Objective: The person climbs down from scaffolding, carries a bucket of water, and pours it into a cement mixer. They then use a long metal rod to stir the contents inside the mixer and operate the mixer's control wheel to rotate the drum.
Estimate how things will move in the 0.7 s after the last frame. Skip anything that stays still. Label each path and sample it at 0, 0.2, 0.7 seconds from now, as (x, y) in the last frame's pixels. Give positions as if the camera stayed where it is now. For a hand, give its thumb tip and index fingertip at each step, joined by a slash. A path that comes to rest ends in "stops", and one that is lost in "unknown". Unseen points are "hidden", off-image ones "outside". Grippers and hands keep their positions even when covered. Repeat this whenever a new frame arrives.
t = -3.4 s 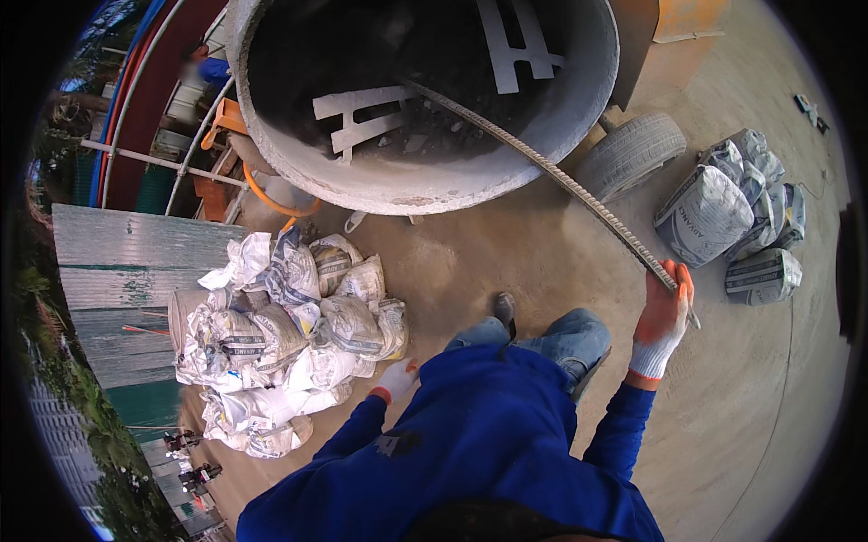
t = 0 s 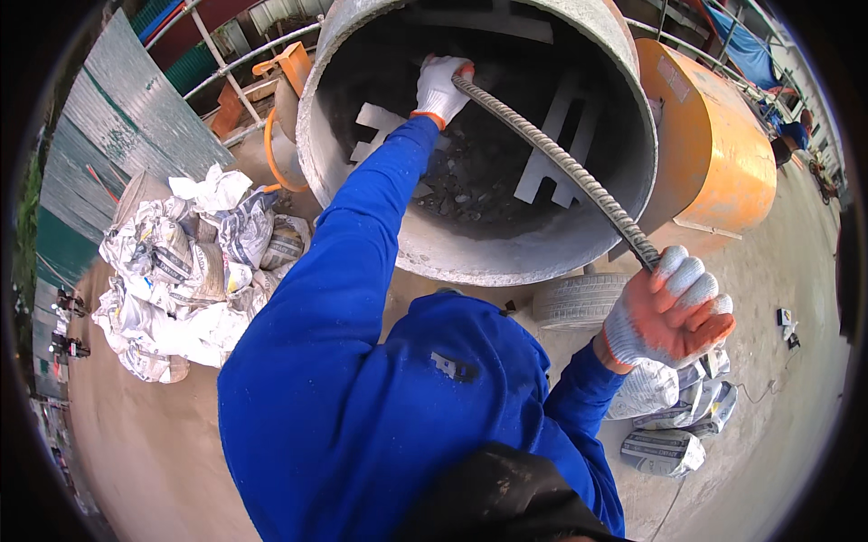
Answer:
long ribbed steel rod: (522, 127) (562, 152) (595, 131)
left hand: (473, 81)/(473, 70) (528, 102)/(533, 93) (572, 118)/(580, 101)
right hand: (742, 338)/(695, 339) (753, 483)/(728, 469) unknown

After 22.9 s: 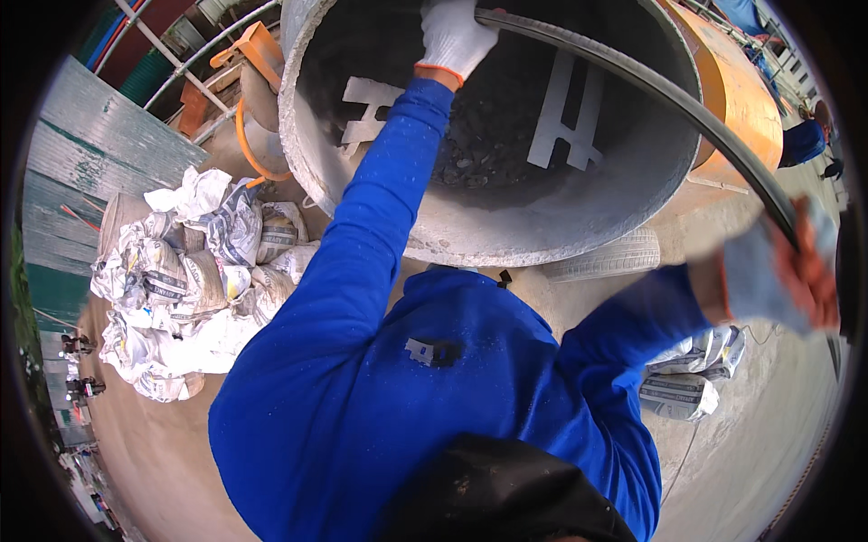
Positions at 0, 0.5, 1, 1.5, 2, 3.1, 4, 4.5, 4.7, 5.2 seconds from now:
long ribbed steel rod: (542, 33) (609, 188) (637, 321) (560, 337) (570, 380) (394, 410) (169, 374) (191, 347) (200, 335) (205, 323)
left hand: (537, 19)/outside (546, 109)/(533, 111) (624, 275)/(619, 272) (570, 317)/(572, 320) (554, 452)/(560, 449) (466, 495)/(468, 480) (135, 372)/(157, 359) (193, 333)/(199, 335) (199, 319)/(206, 321) (203, 301)/(207, 311)

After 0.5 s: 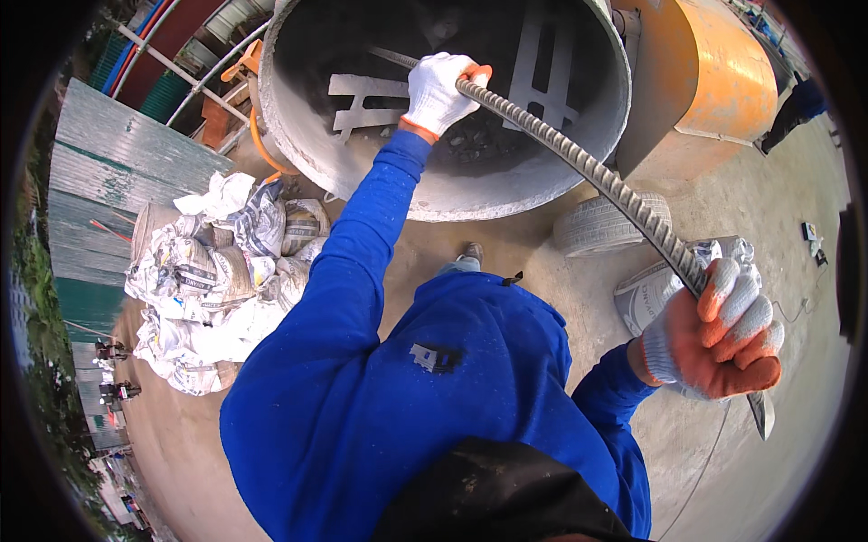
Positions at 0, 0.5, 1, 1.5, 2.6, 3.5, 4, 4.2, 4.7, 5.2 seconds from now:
long ribbed steel rod: (509, 112) (583, 241) (514, 272) (561, 335) (400, 383) (193, 362) (216, 345) (225, 335) (230, 325) (226, 321)
left hand: (481, 73)/(470, 77) (584, 209)/(577, 207) (536, 259)/(535, 261) (538, 405)/(543, 400) (472, 466)/(474, 450) (161, 362)/(181, 350) (218, 334)/(224, 336) (224, 321)/(231, 323) (227, 306)/(232, 315) (231, 317)/(231, 325)
right hand: (775, 375)/(732, 357) (725, 540)/(707, 526) outside outside (496, 475)/(513, 475) (286, 360)/(285, 343) (404, 419)/(410, 425) (362, 446)/(374, 448) (332, 420)/(344, 419) (332, 408)/(345, 407)

